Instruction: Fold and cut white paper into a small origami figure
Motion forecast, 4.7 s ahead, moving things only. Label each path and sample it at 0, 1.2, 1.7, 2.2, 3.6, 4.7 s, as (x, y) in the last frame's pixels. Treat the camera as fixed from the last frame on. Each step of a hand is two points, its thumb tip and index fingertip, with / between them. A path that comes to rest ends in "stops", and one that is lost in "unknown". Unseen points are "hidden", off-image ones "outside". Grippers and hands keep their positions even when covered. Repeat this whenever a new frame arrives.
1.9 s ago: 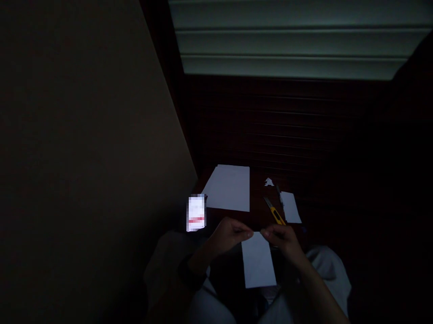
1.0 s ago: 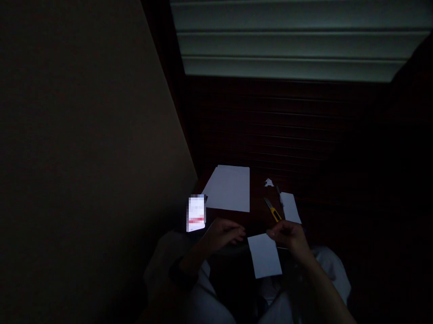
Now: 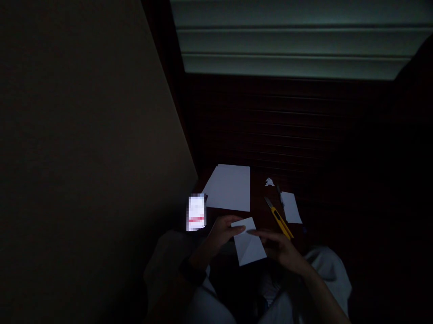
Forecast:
folded white paper: (248, 242) (250, 221) (252, 218) (250, 226) stops
left hand: (245, 227)/(245, 222) (248, 218)/(243, 208) (250, 222)/(249, 221) (250, 223)/(249, 221) (248, 220)/(247, 221) (249, 221)/(247, 225)
right hand: (261, 252)/(253, 235) (258, 225)/(252, 226) (263, 219)/(255, 224) (259, 221)/(258, 229) (254, 232)/(251, 225) (259, 224)/(254, 217)

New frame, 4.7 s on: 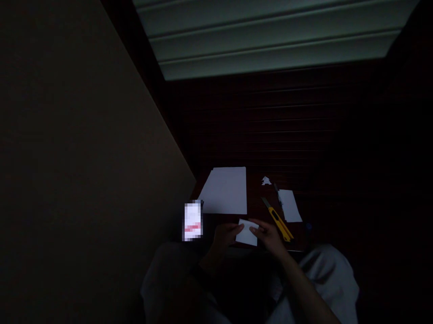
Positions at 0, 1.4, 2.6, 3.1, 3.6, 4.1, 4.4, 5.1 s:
left hand: (243, 226)/(242, 229) (242, 229)/(241, 232) (248, 231)/(248, 227) (247, 230)/(247, 227) (246, 228)/(244, 225) (249, 232)/(247, 229) stops
right hand: (253, 229)/(249, 220) (252, 233)/(250, 221) (254, 230)/(254, 227) (253, 230)/(254, 228) (249, 236)/(250, 223) (250, 239)/(251, 225) (251, 240)/(249, 228) (250, 239)/(250, 230)

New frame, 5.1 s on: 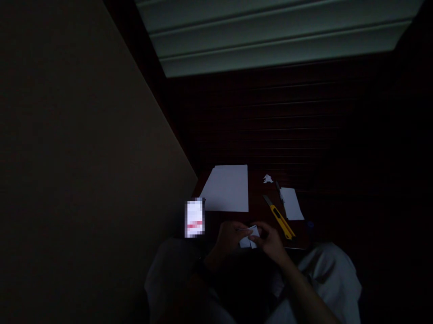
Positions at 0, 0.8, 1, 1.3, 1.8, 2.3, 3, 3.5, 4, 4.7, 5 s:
folded white paper: (250, 237) (250, 228) (251, 230) (250, 237) (249, 240) (252, 245) (253, 252) (254, 257) (253, 254) (249, 242) (248, 247)
left hand: (251, 231)/(250, 232) (246, 222)/(245, 223) (247, 224)/(246, 225) (249, 233)/(245, 237) (248, 237)/(242, 243) (252, 241)/(243, 245) (254, 248)/(248, 250) (256, 253)/(247, 254) (253, 249)/(244, 251) (246, 237)/(242, 243) (247, 243)/(239, 247)
right hand: (252, 236)/(252, 228) (254, 232)/(254, 225) (253, 232)/(254, 227) (253, 239)/(253, 233) (253, 242)/(252, 235) (251, 236)/(250, 231) (251, 236)/(250, 236) (252, 236)/(254, 238) (252, 237)/(255, 242) (253, 238)/(259, 244) (252, 236)/(252, 237)

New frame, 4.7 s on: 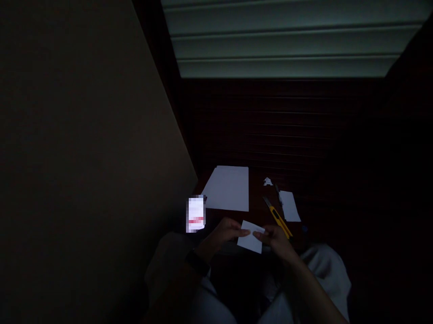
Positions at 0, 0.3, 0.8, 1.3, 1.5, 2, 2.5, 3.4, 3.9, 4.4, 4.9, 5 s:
folded white paper: (251, 237) (250, 241) (249, 243) (250, 233) (250, 232) (252, 231) (253, 228) (251, 247) (255, 257) (249, 227) (248, 222) (247, 222)
left hand: (249, 232)/(244, 238) (250, 237)/(241, 241) (249, 238)/(242, 242) (247, 229)/(245, 234) (246, 231)/(247, 232) (243, 221)/(248, 221) (250, 229)/(247, 219) (251, 239)/(248, 248) (254, 246)/(251, 257) (245, 221)/(246, 230) (245, 223)/(245, 218) (245, 225)/(244, 217)
right hand: (256, 233)/(260, 240) (255, 231)/(254, 233) (255, 233)/(255, 238) (256, 233)/(255, 237) (257, 232)/(254, 232) (262, 232)/(258, 230) (255, 235)/(255, 221) (254, 241)/(253, 252) (254, 253)/(260, 261) (253, 231)/(250, 235) (251, 224)/(253, 234) (250, 223)/(253, 233)

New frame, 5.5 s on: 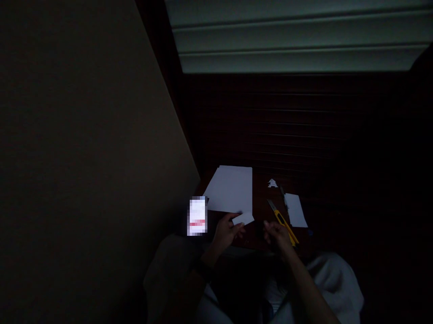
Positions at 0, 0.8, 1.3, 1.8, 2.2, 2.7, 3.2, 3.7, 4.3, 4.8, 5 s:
folded white paper: (243, 219) (257, 225) (257, 228) (253, 227) (254, 230) (254, 234) (257, 232) (257, 230) (254, 229) (250, 228) (250, 228)
left hand: (245, 223)/(241, 216) (260, 235)/(252, 218) (255, 227)/(256, 224) (251, 225)/(251, 223) (245, 222)/(248, 219) (251, 227)/(251, 222) (253, 231)/(251, 223) (249, 227)/(252, 228) (248, 223)/(249, 224) (244, 222)/(247, 223) (243, 222)/(246, 222)
right hand: (265, 224)/(265, 234) (264, 222)/(268, 233) (261, 226)/(261, 225) (262, 229)/(262, 217) (262, 230)/(262, 216) (261, 230)/(258, 224) (267, 221)/(266, 226) (266, 223)/(266, 225) (260, 231)/(263, 218) (263, 229)/(261, 233) (261, 230)/(266, 243)

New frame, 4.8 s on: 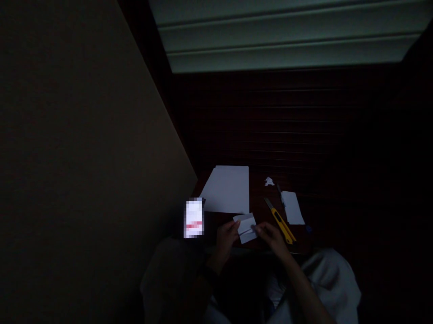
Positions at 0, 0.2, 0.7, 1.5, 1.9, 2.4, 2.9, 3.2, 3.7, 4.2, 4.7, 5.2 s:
folded white paper: (246, 228) (246, 228) (246, 229) (249, 235) (250, 240) (252, 238) (256, 241) (253, 228) (252, 226) (255, 234) stops
left hand: (239, 222)/(243, 223) (239, 222)/(242, 222) (240, 222)/(243, 224) (241, 227)/(241, 226) (243, 228)/(244, 232) (239, 231)/(243, 231) (241, 229)/(245, 225) (243, 219)/(243, 217) (251, 221)/(248, 220) (253, 228)/(250, 222) (252, 228)/(251, 223) (252, 228)/(251, 226)
right hand: (258, 229)/(257, 232) (256, 230)/(262, 243) (260, 226)/(262, 248) (255, 232)/(252, 227) (253, 238)/(248, 234) (258, 237)/(252, 234) (262, 234)/(256, 228) (261, 228)/(257, 225) (261, 224)/(259, 218) (257, 223)/(256, 228) (254, 231)/(254, 226) (255, 233)/(256, 226)

